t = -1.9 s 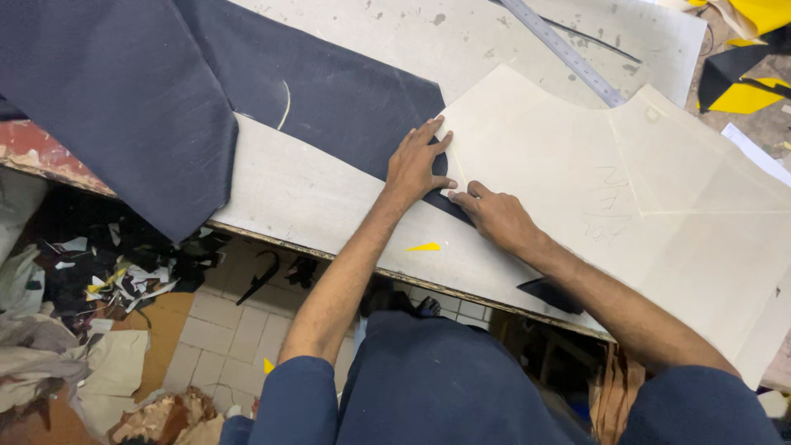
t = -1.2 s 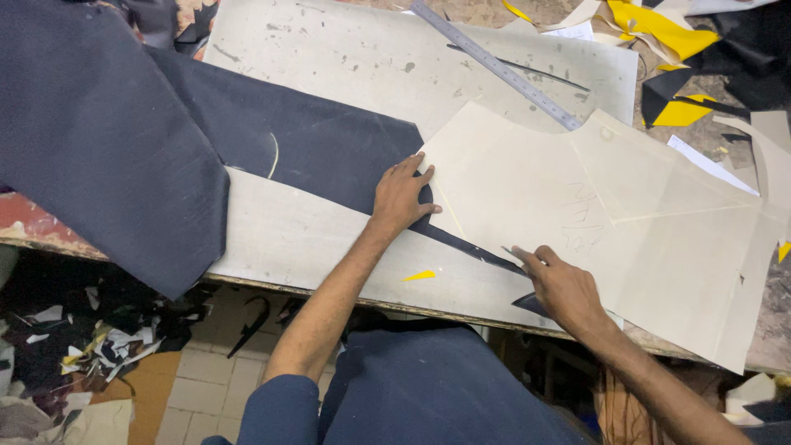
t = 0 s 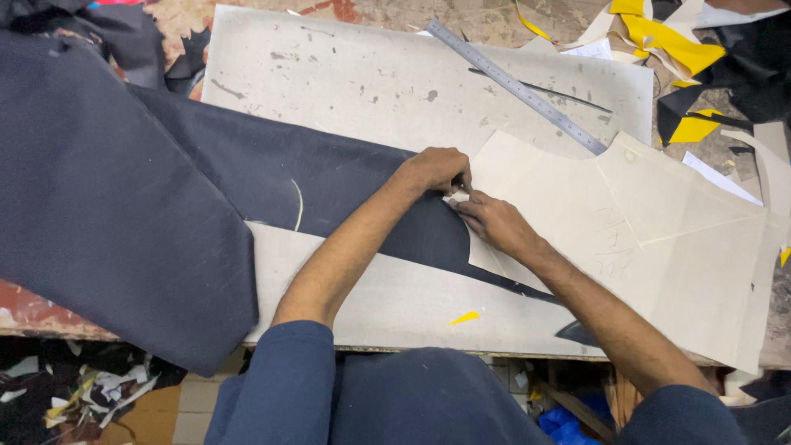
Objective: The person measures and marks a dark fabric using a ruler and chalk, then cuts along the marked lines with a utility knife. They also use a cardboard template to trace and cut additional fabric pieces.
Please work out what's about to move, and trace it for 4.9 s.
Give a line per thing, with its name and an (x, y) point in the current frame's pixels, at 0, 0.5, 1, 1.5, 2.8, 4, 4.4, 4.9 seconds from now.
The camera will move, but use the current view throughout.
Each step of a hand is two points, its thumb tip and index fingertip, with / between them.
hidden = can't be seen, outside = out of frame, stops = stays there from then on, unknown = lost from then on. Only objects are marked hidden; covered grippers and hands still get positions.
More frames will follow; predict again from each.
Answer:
teal utility knife: (454, 205) (491, 251) (478, 277) (558, 222) (515, 184) (500, 264) (572, 297) outside
large beige cardboard template: (630, 241) (625, 236) (628, 239) (630, 237) (626, 244) (648, 221) stops
long triangular dark fabric piece: hidden hidden hidden hidden hidden (491, 248) (579, 272) outside
left hand: (448, 190)/(465, 187) (466, 185)/(467, 187) (466, 189)/(467, 190) (464, 220)/(464, 206) (463, 223)/(465, 208) (462, 207)/(462, 194) (533, 228)/(547, 207) (723, 361)/(737, 344)
right hand: (462, 221)/(454, 207) (486, 255)/(482, 233) (473, 282)/(480, 259) (550, 224)/(555, 211) (506, 193)/(499, 175) (489, 269)/(506, 259) (554, 284)/(564, 277) outside

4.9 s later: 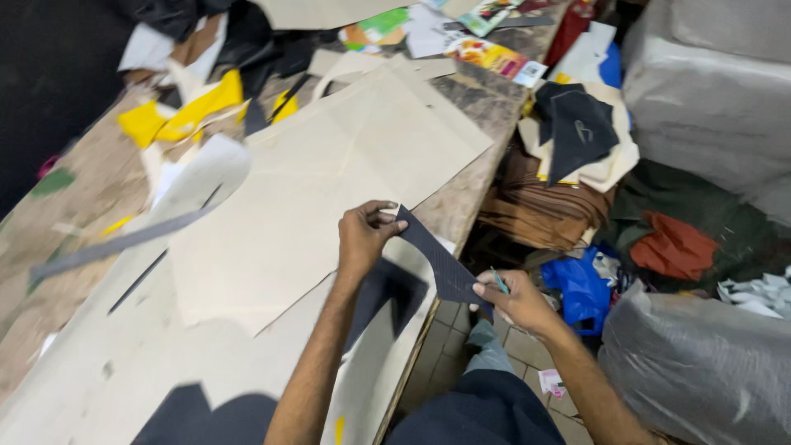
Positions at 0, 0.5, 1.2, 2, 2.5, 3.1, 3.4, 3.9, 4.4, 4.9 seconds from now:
teal utility knife: (499, 283) (583, 208) (585, 150) (465, 297) (311, 407) (310, 383) (309, 373) (346, 345) (346, 351) (343, 352)
long triangular dark fabric piece: (442, 265) (568, 161) (578, 131) (554, 134) stops
left hand: (404, 226)/(395, 208) (552, 133)/(550, 126) (549, 168)/(548, 146) outside/(277, 437) outside (148, 412)/(124, 413) (155, 410)/(145, 414) (165, 415)/(158, 421) (152, 411)/(142, 416) (151, 411)/(142, 417)
right hand: (478, 288)/(475, 298) (569, 203)/(565, 207) (577, 148)/(577, 158) (455, 298)/(449, 292) (323, 407)/(295, 402) (315, 382)/(289, 377) (319, 375)/(300, 366) (356, 349)/(336, 338) (355, 353)/(338, 342) (348, 352)/(336, 341)

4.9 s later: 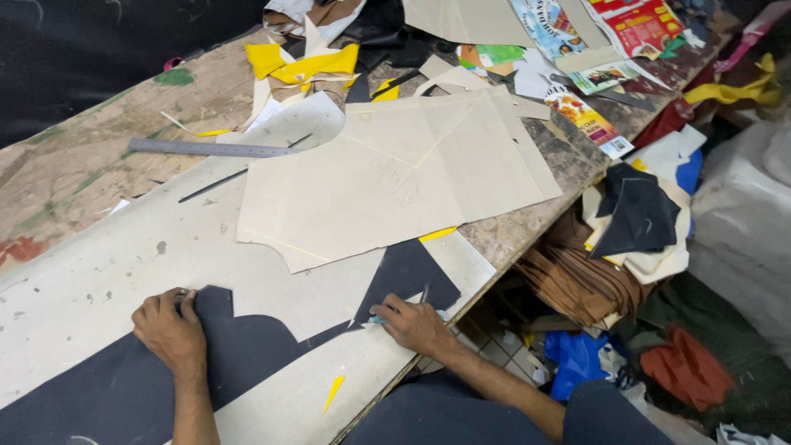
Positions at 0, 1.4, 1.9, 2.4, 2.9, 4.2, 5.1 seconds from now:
teal utility knife: (376, 320) (549, 173) (544, 152) (506, 153) (464, 155) (281, 324) (237, 336)
large beige cardboard template: (398, 177) (376, 180) (381, 185) (384, 153) (373, 146) stops
left hand: (190, 296)/(180, 297) (449, 234)/(446, 200) (457, 216)/(458, 197) (431, 215)/(434, 188) (326, 352)/(309, 339) (257, 340)/(212, 326) (234, 381)/(209, 336)
right hand: (380, 323)/(374, 308) (540, 172)/(541, 166) (535, 155)/(538, 153) (477, 154)/(476, 153) (475, 171)/(468, 162) (288, 327)/(299, 329) (243, 339)/(234, 332)

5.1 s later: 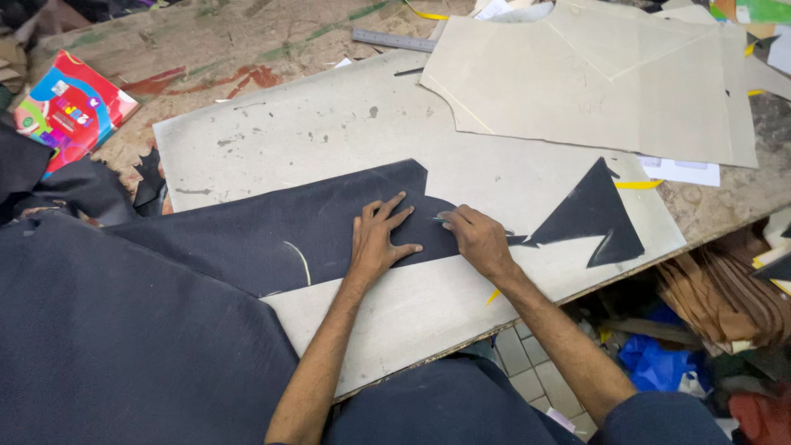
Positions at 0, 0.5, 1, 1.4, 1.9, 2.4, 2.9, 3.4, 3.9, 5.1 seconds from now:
teal utility knife: (444, 220) (436, 218) (436, 219) (434, 219) (434, 217) (437, 217) (434, 226) (413, 245) (415, 238) (414, 226)
left hand: (421, 257)/(411, 212) (421, 255)/(411, 210) (422, 256)/(412, 211) (423, 255)/(414, 211) (425, 252)/(414, 210) (420, 244)/(412, 210) (388, 221)/(406, 197) (394, 220)/(417, 199) (395, 230)/(429, 221) (386, 234)/(431, 209)
right hand: (447, 224)/(444, 215) (437, 220)/(435, 216) (436, 221)/(435, 217) (434, 222)/(437, 219) (437, 221)/(436, 219) (436, 221)/(438, 217) (437, 230)/(436, 214) (412, 257)/(424, 262) (412, 247)/(420, 255) (411, 236)/(419, 247)

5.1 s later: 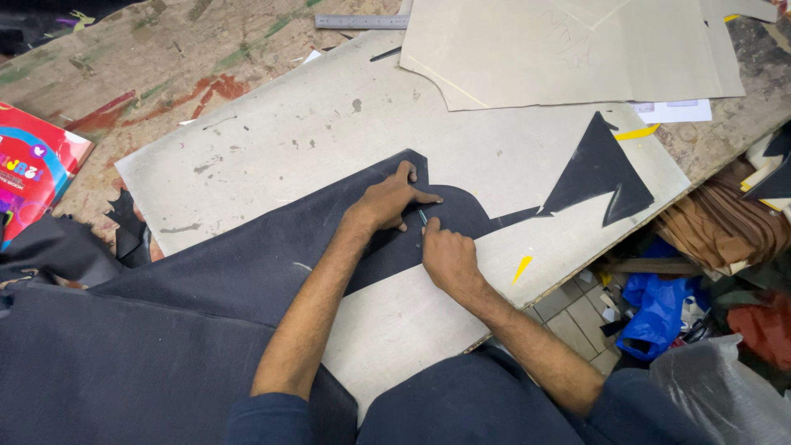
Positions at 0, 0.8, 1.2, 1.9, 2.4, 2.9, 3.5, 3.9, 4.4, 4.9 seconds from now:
teal utility knife: (424, 219) (464, 299) (453, 206) (461, 211) (570, 233) (509, 219) (520, 239) (619, 282) (636, 229) (543, 245)
small curved dark fabric piece: hidden hidden hidden hidden hidden (464, 226) (466, 237) (567, 277) (504, 255) (496, 250)
left hand: (397, 233)/(440, 198) (400, 235)/(442, 204) (434, 219)/(427, 175) (438, 229)/(431, 201) (437, 229)/(430, 203) (431, 218)/(430, 200) (422, 211)/(428, 193) (509, 254)/(513, 208) (500, 252)/(494, 240) (491, 249)/(481, 239)
right hand: (423, 230)/(434, 239) (482, 316)/(482, 311) (451, 207)/(456, 203) (468, 214)/(469, 215) (574, 244)/(574, 239) (487, 229)/(504, 213) (500, 246)/(505, 251) (581, 286)/(588, 292) (602, 233)/(607, 216) (537, 275)/(536, 239)

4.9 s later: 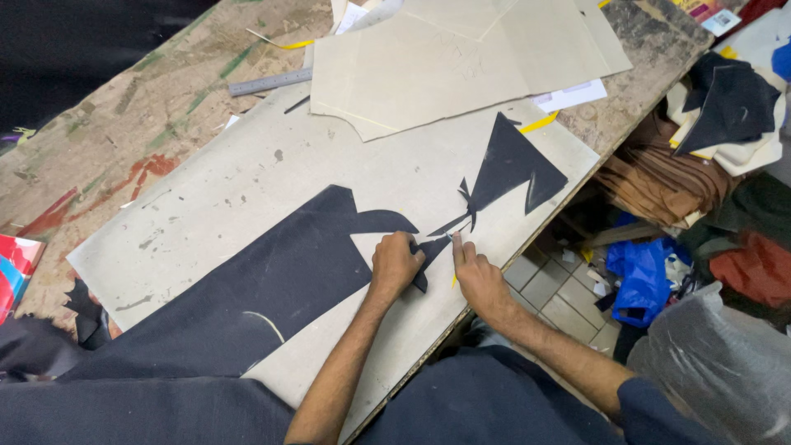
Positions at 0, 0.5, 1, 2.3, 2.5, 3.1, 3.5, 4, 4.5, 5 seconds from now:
teal utility knife: (455, 241) (529, 258) (684, 219) (637, 92) (623, 61) (656, 54) stops
large beige cardboard template: (467, 59) (467, 59) (467, 59) (467, 59) (467, 59) (467, 59) (467, 59) (470, 68) (465, 53) outside
small curved dark fabric piece: (429, 255) (456, 279) (658, 207) hidden hidden hidden hidden hidden hidden hidden
notched triangular dark fabric offcut: (515, 164) (515, 164) (515, 164) (505, 187) (536, 180) (553, 139) (586, 95) outside outside hidden
left hand: (422, 255)/(413, 247) (459, 267)/(457, 262) (628, 183)/(622, 175) (498, 185)/(478, 176) (521, 180)/(511, 171) (559, 150)/(544, 139) (564, 124)/(554, 122) (543, 110)/(510, 120) (523, 49)/(493, 60) outside
right hand: (474, 269)/(462, 235) (513, 275)/(517, 244) (693, 228)/(688, 221) (650, 102)/(649, 86) (635, 73)/(639, 47) (560, 158)/(533, 113) (595, 82)/(582, 72) outside (611, 27)/(598, 29) outside

